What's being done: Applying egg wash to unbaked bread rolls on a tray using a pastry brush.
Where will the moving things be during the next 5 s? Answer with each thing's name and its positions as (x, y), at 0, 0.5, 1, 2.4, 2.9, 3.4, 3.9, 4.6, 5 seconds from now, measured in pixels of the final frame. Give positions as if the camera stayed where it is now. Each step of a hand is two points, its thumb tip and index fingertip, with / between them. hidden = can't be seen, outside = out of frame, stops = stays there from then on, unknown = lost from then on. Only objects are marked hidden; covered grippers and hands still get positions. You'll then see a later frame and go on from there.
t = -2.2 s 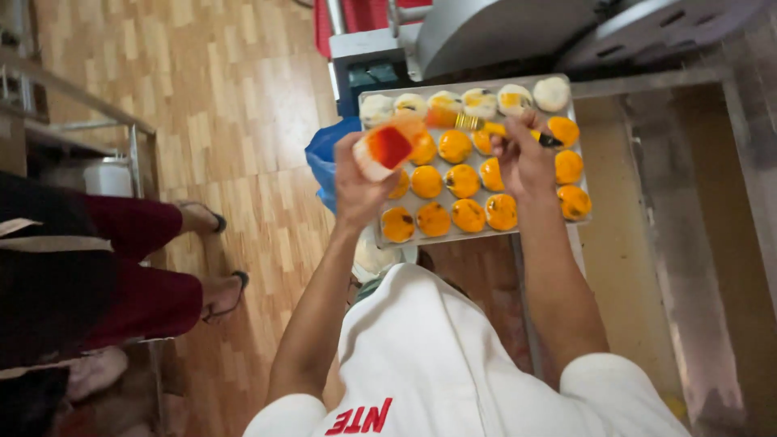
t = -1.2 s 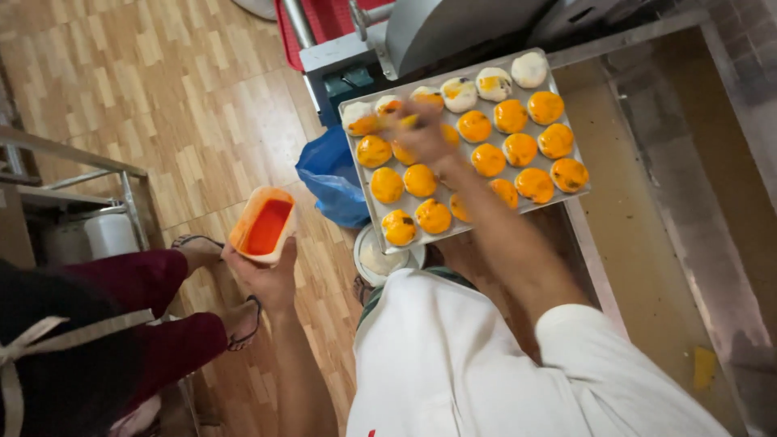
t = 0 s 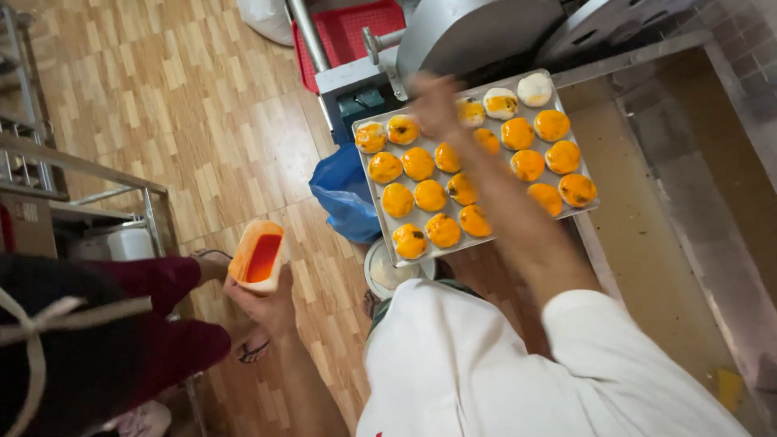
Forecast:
white plastic cup of orange egg wash: (259, 256) (258, 264) (275, 245) (293, 236) (290, 245) (285, 243) (279, 245) (273, 251) (253, 287)
yellow pastry brush: hidden hidden hidden (434, 139) hidden hidden hidden (470, 73) hidden
left hand: (286, 261)/(237, 264) (283, 267)/(235, 271) (300, 254)/(248, 254) (319, 247)/(274, 245) (314, 256)/(268, 256) (310, 250)/(262, 251) (305, 253)/(255, 254) (300, 260)/(248, 261) (280, 291)/(227, 299)
right hand: (415, 104)/(412, 93) (477, 66)/(482, 65) (367, 142)/(364, 135) (429, 132)/(434, 132) (472, 87)/(472, 70) (505, 69)/(500, 49) (535, 54)/(531, 36) (471, 76)/(472, 66) (476, 82)/(469, 71)

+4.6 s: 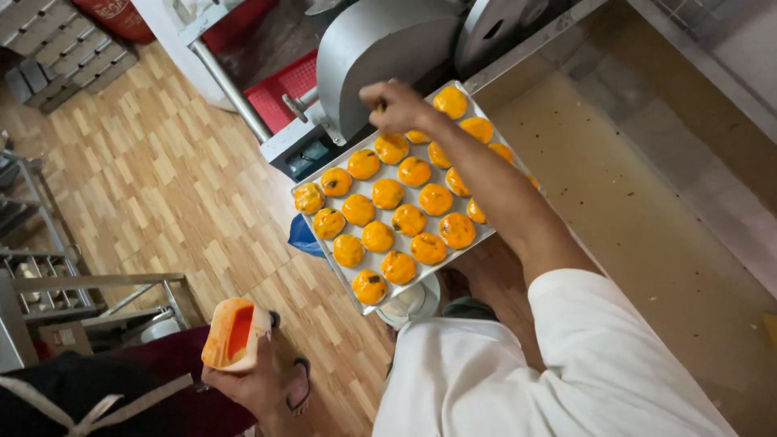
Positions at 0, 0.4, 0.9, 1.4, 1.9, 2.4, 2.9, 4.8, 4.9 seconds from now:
white plastic cup of orange egg wash: (234, 335) (226, 373) (233, 365) (230, 363) (240, 339) (256, 293) (231, 351) (206, 358) (209, 348)
yellow pastry brush: (380, 106) hidden hidden hidden (491, 104) (545, 181) (469, 113) hidden (452, 160)
left hand: (262, 335)/(213, 351) (252, 369)/(204, 392) (259, 364)/(214, 384) (258, 357)/(207, 377) (266, 339)/(221, 355) (276, 302)/(236, 303) (255, 352)/(216, 364) (231, 358)/(189, 371) (233, 351)/(191, 362)
right hand: (383, 107)/(380, 98) (393, 109)/(384, 100) (349, 149)/(339, 135) (297, 214)/(277, 205) (494, 94)/(504, 101) (539, 179)/(534, 184) (466, 128)/(471, 119) unknown

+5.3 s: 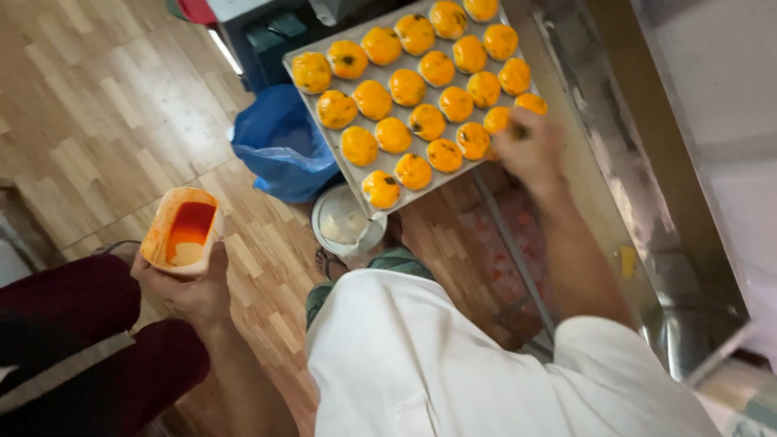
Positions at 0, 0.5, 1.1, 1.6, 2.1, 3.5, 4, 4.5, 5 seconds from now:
white plastic cup of orange egg wash: (182, 232) (172, 279) (192, 249) (191, 268) (176, 278) (195, 285) (245, 213) (190, 257) (194, 267)
yellow pastry brush: (511, 134) (480, 110) (443, 82) (468, 116) (407, 104) (402, 53) (366, 84) (441, 189) (526, 202)
left hand: (219, 241)/(150, 248) (209, 279)/(149, 294) (225, 253)/(163, 259) (223, 277)/(165, 280) (209, 281)/(145, 291) (228, 289)/(166, 295) (268, 229)/(210, 218) (223, 258)/(164, 262) (228, 266)/(165, 272)

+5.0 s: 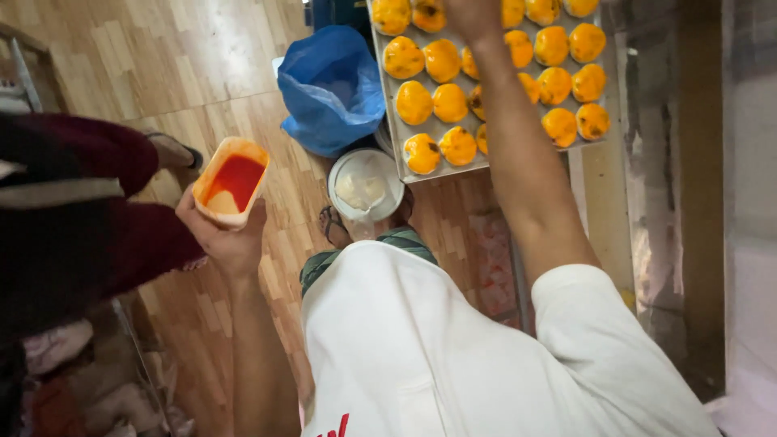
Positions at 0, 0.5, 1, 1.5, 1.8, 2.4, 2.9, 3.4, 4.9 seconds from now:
white plastic cup of orange egg wash: (232, 182) (321, 151) (523, 211) (515, 265) (462, 249) (407, 177) (388, 170) stops
yellow pastry brush: (574, 216) (668, 258) (612, 250) (550, 243) (487, 228) (423, 175) (398, 181) stops
left hand: (261, 193)/(202, 179) (338, 182)/(297, 142) (530, 240)/(518, 193) (533, 287)/(506, 261) (479, 275)/(438, 250) (384, 263)/(376, 256) (321, 247)/(343, 224) (371, 196)/(356, 192) (364, 204)/(362, 204)
right hand: (461, 46)/(468, 47) (686, 260)/(694, 273) (611, 233)/(622, 253) (548, 249)/(522, 228) (482, 240)/(471, 223) (412, 180)/(418, 176) (386, 173)/(396, 179) (386, 196)/(385, 188) (359, 196)/(363, 198)

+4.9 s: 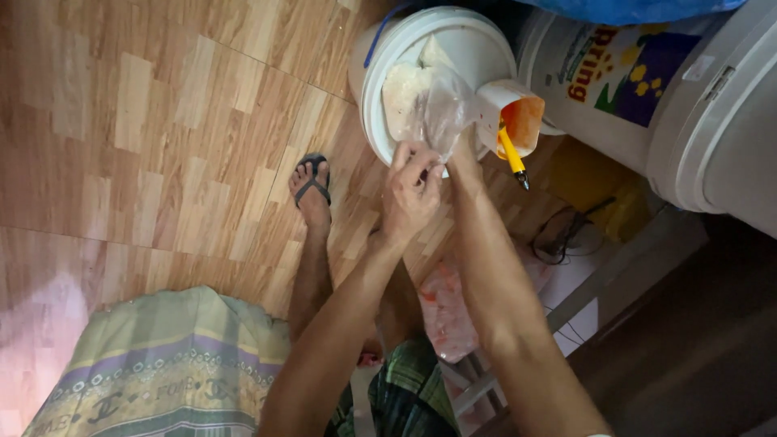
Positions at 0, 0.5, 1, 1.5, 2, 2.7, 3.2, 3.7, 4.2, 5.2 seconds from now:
left hand: (441, 165)/(440, 163) (453, 178)/(451, 173) (439, 177)/(437, 176) (405, 196)/(388, 173) (266, 389)/(261, 386) outside outside outside (145, 426)/(165, 407) outside/(151, 427)
right hand: (420, 122)/(418, 129) (432, 124)/(420, 131) (452, 115)/(441, 121) (524, 190)/(517, 240) unknown

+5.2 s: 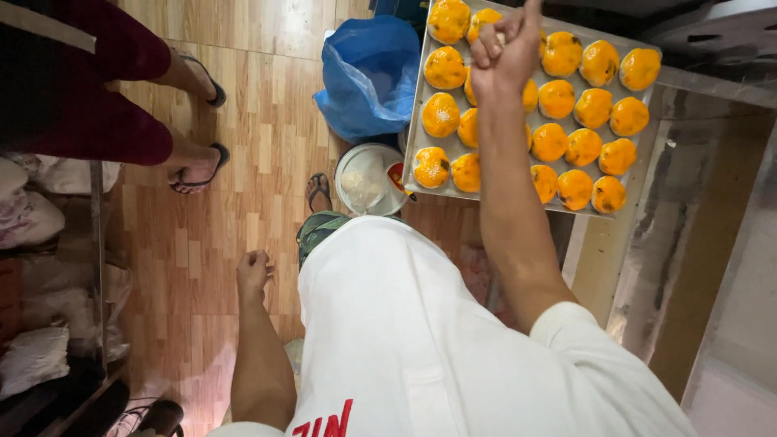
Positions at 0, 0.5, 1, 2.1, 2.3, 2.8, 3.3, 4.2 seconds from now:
right hand: outside/(520, 32) outside unknown

